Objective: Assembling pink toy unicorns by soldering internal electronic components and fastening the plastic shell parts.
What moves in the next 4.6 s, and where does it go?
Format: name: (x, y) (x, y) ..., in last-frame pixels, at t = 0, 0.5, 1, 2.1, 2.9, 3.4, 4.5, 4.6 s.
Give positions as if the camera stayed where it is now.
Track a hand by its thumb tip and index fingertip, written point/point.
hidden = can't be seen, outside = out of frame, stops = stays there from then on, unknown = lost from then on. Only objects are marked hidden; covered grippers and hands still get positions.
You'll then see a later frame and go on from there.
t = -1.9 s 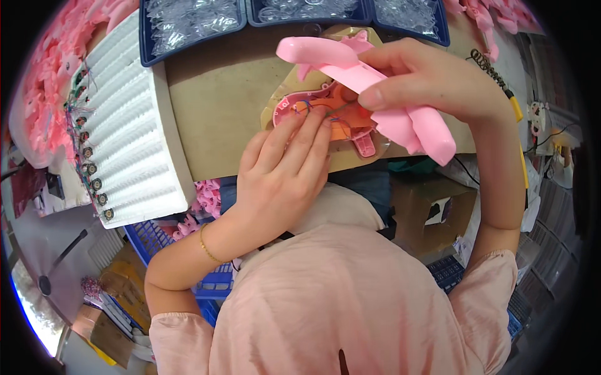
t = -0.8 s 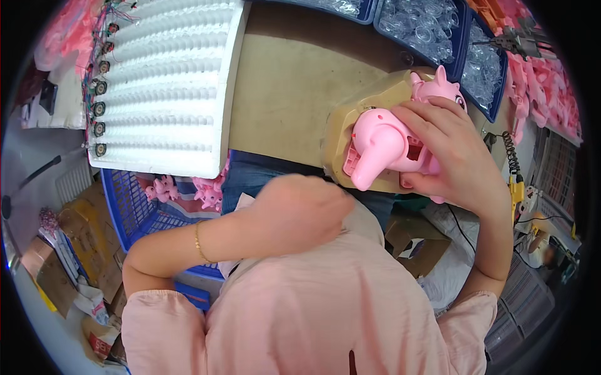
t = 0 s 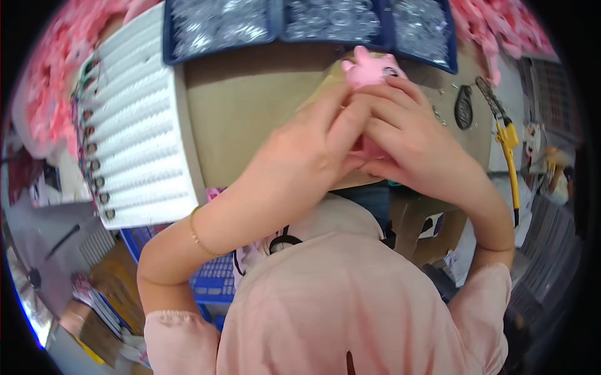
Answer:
pink unicorn toy outer shell: (371, 108) (384, 115) (380, 111) (397, 108) (402, 108) (400, 118) (389, 134) (392, 135)
pneumatic screwdriver with blue hose: outside outside outside outside (474, 8) (550, 75) (548, 193) (540, 192)
left hand: (366, 155)/(373, 112) (351, 167)/(375, 114) (364, 165)/(364, 122) (377, 145)/(372, 88) (379, 148)/(377, 89) (363, 134)/(375, 85) (364, 117)/(374, 82) (364, 115)/(373, 86)
right hand: (373, 151)/(356, 120) (378, 181)/(370, 190) (356, 55)/(362, 56) unknown

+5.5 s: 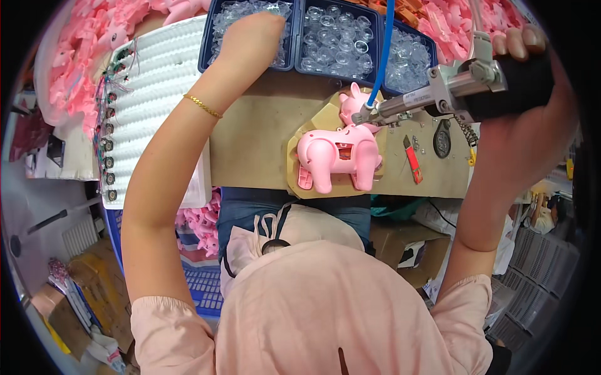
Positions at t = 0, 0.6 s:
pneumatic screwdriver with blue hose: (471, 89) (490, 87)
left hand: (267, 32)/(270, 32) (269, 50)/(283, 49)
right hand: (545, 67)/(531, 54) (556, 98)/(550, 92)

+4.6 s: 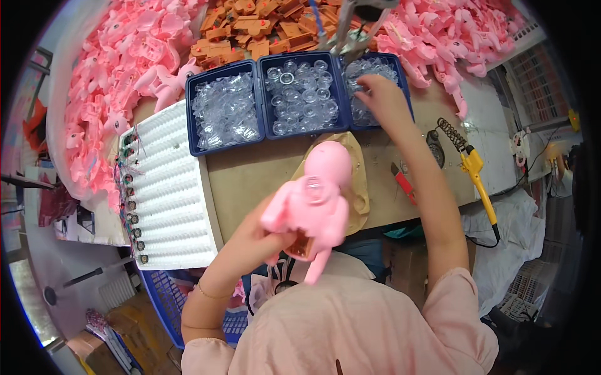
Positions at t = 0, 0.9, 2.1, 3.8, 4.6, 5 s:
pink unicorn toy outer shell: (315, 202) (270, 237) (309, 255) hidden hidden hidden
pink unicorn half shell with mechanism: (293, 202) (268, 238) (304, 255) hidden hidden hidden
pink unicorn half shell: hidden hidden hidden hidden (449, 61) (325, 188)
orange motor gearbox: hidden hidden hidden hidden (213, 49) (255, 194)
left hand: (305, 235)/(303, 194) (276, 271)/(269, 223) (306, 269)/(296, 235) (230, 63)/(227, 56) (204, 55)/(199, 46) (232, 196)/(251, 175)
right hand: (357, 94)/(358, 84) (317, 265)/(314, 254) (403, 210)/(365, 193) unknown

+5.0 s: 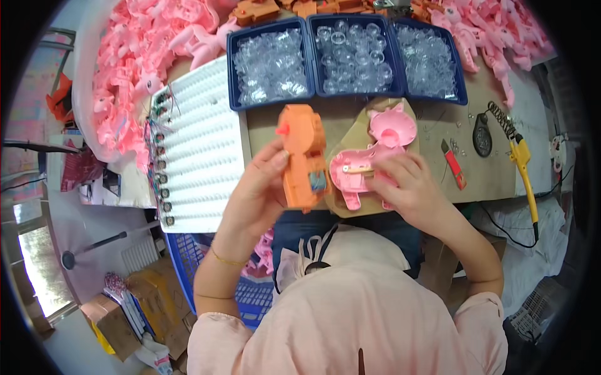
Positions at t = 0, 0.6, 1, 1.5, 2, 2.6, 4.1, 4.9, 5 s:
orange motor gearbox: (302, 157) (352, 192) (349, 158) (357, 156) (355, 184) (365, 170) (411, 211) (372, 177) (372, 177)
left hand: (278, 156)/(299, 136) (334, 167)/(373, 179) (324, 158)/(356, 159) (337, 160)/(358, 151) (345, 191)/(347, 182) (354, 197)/(350, 161) (386, 231)/(393, 189) (165, 173)/(167, 169) (139, 150)/(140, 147)
right hand: (387, 200)/(378, 185) (384, 171)/(370, 133) (387, 125)/(380, 120) (420, 188)/(424, 183) (396, 194)/(397, 179) (385, 161)/(387, 160) (410, 202)/(429, 198) (441, 176)/(433, 166) (409, 187)/(401, 184)

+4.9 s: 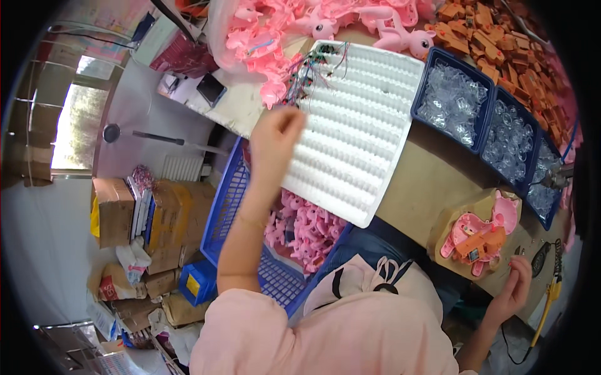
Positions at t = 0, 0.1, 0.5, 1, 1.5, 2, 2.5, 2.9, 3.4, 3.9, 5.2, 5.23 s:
wire harness with small speaker: hidden hidden hidden outside (446, 224) (452, 191) (442, 218) (434, 229) (435, 232) (439, 229) (441, 218) (441, 218)
yellow soldering gun: (553, 292) (553, 292) (553, 292) (553, 292) (553, 292) (553, 292) (553, 292) (550, 309) (516, 313) (506, 313) (462, 316) (462, 316)
left hand: (304, 118)/(305, 116) (285, 77)/(284, 74) (345, 41)/(337, 36) outside (443, 228)/(446, 207) (451, 205)/(454, 197) (448, 233)/(451, 224) (436, 253)/(449, 249) (442, 260)/(453, 256) (446, 261)/(450, 256) (454, 255)/(451, 254) (454, 255)/(451, 255)
right hand: (512, 271)/(511, 261) (495, 267)/(492, 261) (373, 248)/(377, 223) (360, 229)/(360, 200) (471, 280)/(479, 267) (471, 243)/(482, 232) (542, 307)/(550, 300) unknown

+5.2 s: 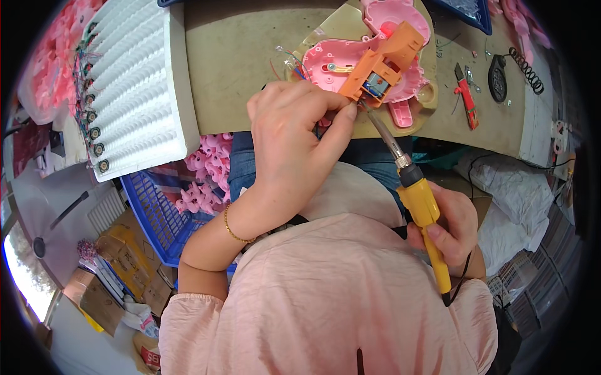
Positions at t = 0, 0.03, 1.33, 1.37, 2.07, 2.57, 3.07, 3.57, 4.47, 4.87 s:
wire harness with small speaker: (300, 77) (300, 77) (303, 66) (303, 66) (303, 67) (301, 67) (309, 103) (304, 108) (333, 108) (334, 107)
yellow soldering gun: (418, 200) (417, 199) (490, 181) (487, 180) (463, 181) (460, 191) (489, 171) (504, 177) (472, 195) (458, 197)
left hand: (346, 114)/(341, 115) (346, 114)/(342, 116) (347, 108)/(348, 98) (348, 109)/(349, 99) (351, 111)/(347, 104) (350, 112)/(346, 103) (241, 116)/(236, 113) (271, 122)/(269, 104) (352, 113)/(343, 109) (349, 113)/(341, 110)
right hand: (420, 231)/(418, 184) (417, 230)/(418, 184) (458, 265)/(510, 205) (456, 265)/(508, 205) (431, 235)/(479, 207) (456, 227)/(434, 183) (468, 236)/(505, 197) (485, 220)/(512, 192) (435, 246)/(489, 210) (435, 240)/(469, 198)

